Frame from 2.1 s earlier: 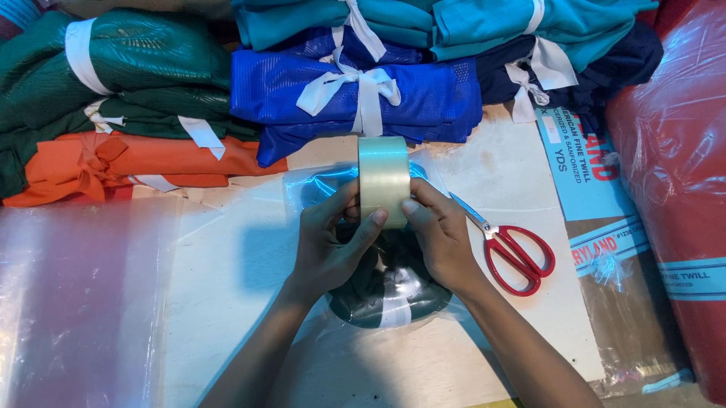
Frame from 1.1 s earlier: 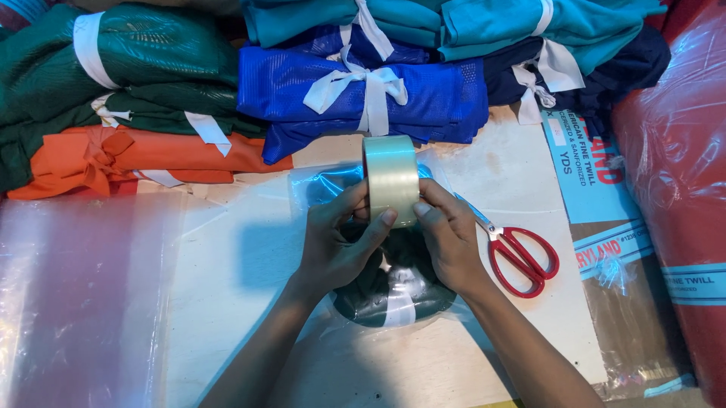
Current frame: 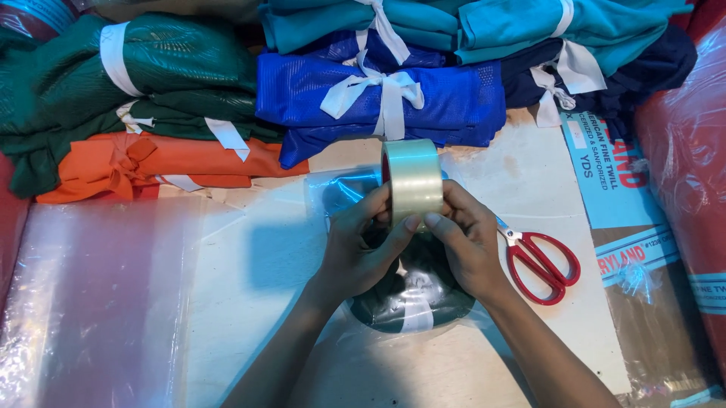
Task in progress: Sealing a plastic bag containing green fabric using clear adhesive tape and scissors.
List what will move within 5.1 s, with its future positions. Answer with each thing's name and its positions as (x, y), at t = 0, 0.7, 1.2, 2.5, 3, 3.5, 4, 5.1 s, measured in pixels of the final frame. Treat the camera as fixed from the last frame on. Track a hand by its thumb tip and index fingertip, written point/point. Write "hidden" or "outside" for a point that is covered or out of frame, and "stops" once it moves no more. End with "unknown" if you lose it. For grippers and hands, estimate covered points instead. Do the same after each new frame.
left hand: (417, 219)/(412, 181) (419, 221)/(415, 174) (423, 223)/(417, 174) (420, 223)/(418, 177) (429, 231)/(427, 188) (401, 221)/(412, 182) (397, 218)/(413, 186) (419, 228)/(428, 195)

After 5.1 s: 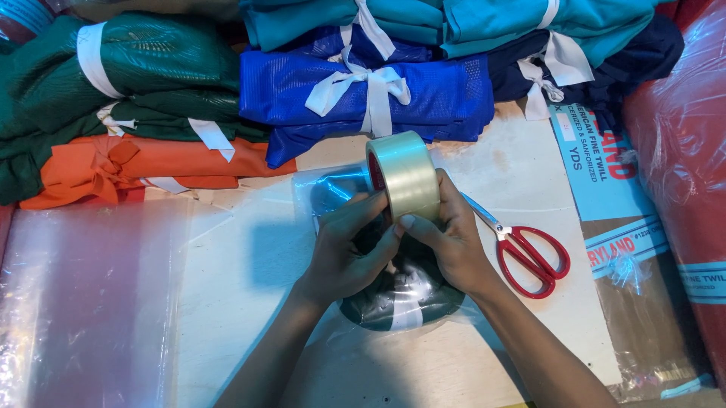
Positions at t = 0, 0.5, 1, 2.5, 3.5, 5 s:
left hand: (402, 226)/(411, 192) (397, 221)/(405, 184) (397, 222)/(403, 181) (395, 224)/(404, 186) (395, 221)/(398, 179) (365, 213)/(385, 179)
right hand: (405, 213)/(407, 193) (414, 208)/(404, 187) (415, 208)/(402, 189) (424, 204)/(405, 192) (430, 206)/(403, 190) (412, 216)/(388, 183)

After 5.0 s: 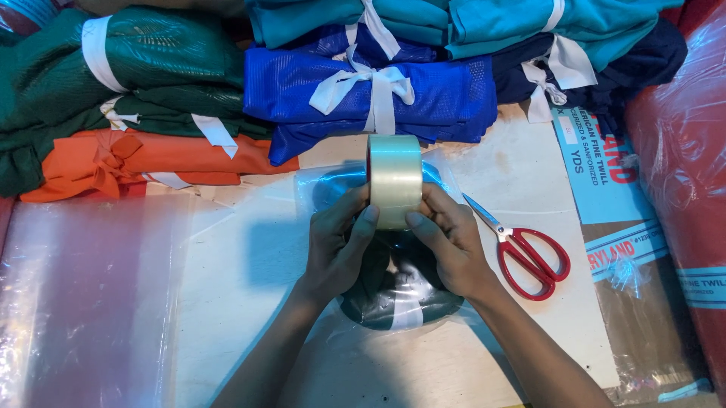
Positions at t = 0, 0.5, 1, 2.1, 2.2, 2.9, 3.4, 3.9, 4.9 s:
roll of clear adhesive tape: (395, 181) (394, 181) (394, 161) (361, 181) (360, 182) (358, 182) (356, 180) (360, 182) (361, 183)
left hand: (369, 212)/(390, 179) (373, 212)/(389, 175) (394, 207)/(383, 160) (400, 213)/(401, 183) (402, 215)/(403, 182) (399, 213)/(400, 184) (394, 208)/(392, 177) (399, 212)/(402, 183) (395, 215)/(397, 182)
right hand: (416, 215)/(392, 182) (415, 212)/(391, 179) (416, 198)/(402, 168) (407, 200)/(410, 198) (406, 198)/(409, 199) (410, 198)/(410, 198) (403, 194)/(404, 190) (406, 198)/(408, 195) (409, 198)/(409, 197)

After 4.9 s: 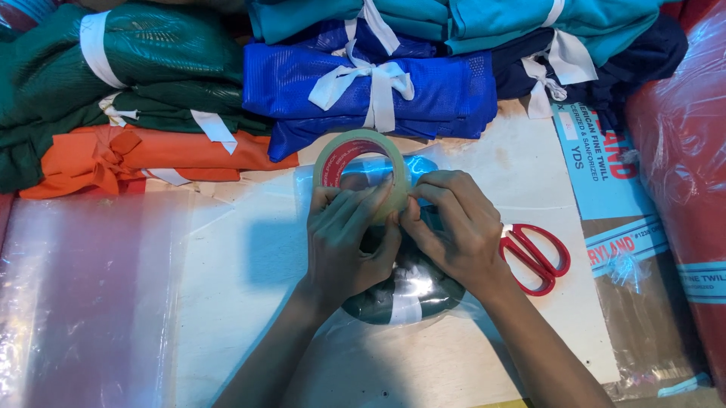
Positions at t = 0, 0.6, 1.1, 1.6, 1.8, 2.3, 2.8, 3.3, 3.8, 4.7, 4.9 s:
roll of clear adhesive tape: (361, 178) (358, 177) (356, 178) (359, 180) (355, 180) (358, 184) (359, 186) (363, 186) (360, 196) (357, 205) (355, 204)
left hand: (395, 210)/(397, 177) (393, 210)/(391, 180) (387, 208)/(382, 176) (392, 213)/(390, 182) (387, 211)/(380, 180) (387, 215)/(383, 184) (383, 219)/(375, 185) (384, 220)/(384, 187) (387, 227)/(392, 197) (383, 210)/(369, 222) (369, 206)/(361, 220)
right hand: (409, 193)/(409, 193) (403, 197)/(409, 189) (405, 191)/(406, 186) (404, 195)/(409, 192) (403, 192)/(404, 185) (408, 194)/(409, 194) (405, 200)/(404, 198) (411, 199)/(412, 195) (395, 218)/(403, 214) (387, 229)/(401, 225) (404, 219)/(396, 218)

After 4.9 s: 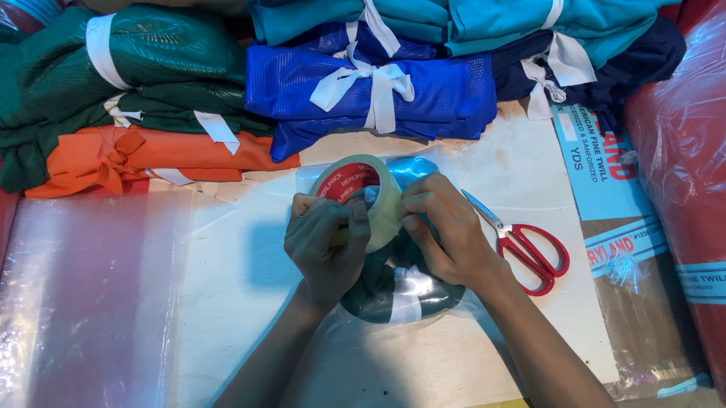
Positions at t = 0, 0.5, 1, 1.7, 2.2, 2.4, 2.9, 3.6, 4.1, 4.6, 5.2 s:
left hand: (368, 205)/(361, 219) (355, 203)/(353, 202) (367, 204)/(355, 198) (358, 206)/(351, 196) (354, 204)/(352, 200) (353, 205)/(352, 202) (361, 207)/(357, 205) (359, 207)/(355, 206) (349, 207)/(353, 209) (353, 209)/(352, 209) (375, 214)/(367, 214)
right hand: (403, 218)/(395, 217) (398, 212)/(396, 205) (399, 203)/(396, 201) (402, 206)/(397, 205) (402, 208)/(399, 203) (391, 221)/(396, 199) (397, 210)/(398, 208) (398, 221)/(396, 213) (386, 225)/(397, 193) (399, 223)/(397, 221) (410, 206)/(407, 215)

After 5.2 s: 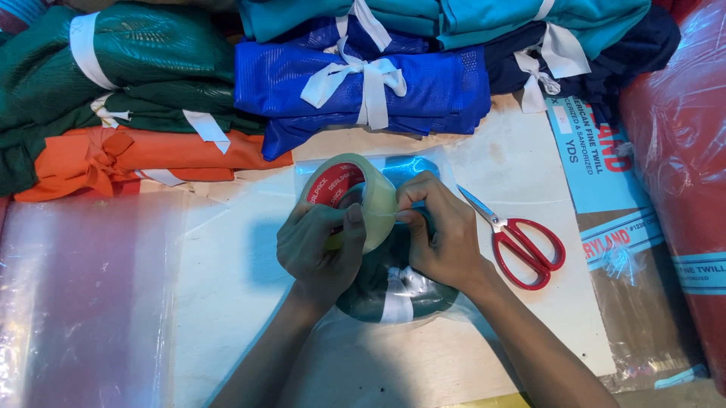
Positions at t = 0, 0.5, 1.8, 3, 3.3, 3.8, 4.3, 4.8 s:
roll of clear adhesive tape: (348, 203) (350, 204) (349, 205) (368, 208) (388, 225) (400, 244) (393, 240) (393, 247)
left hand: (364, 212)/(358, 212) (368, 213)/(361, 210) (364, 202)/(352, 202) (405, 226)/(406, 175) (421, 203)/(414, 188) (389, 194)/(389, 182) (395, 187)/(391, 194) (399, 197)/(394, 195)
right hand: (402, 203)/(398, 212) (406, 199)/(404, 211) (408, 188)/(407, 196) (411, 196)/(408, 191) (424, 197)/(424, 188) (416, 197)/(404, 182) (403, 172)/(405, 181) (400, 177)/(403, 179)

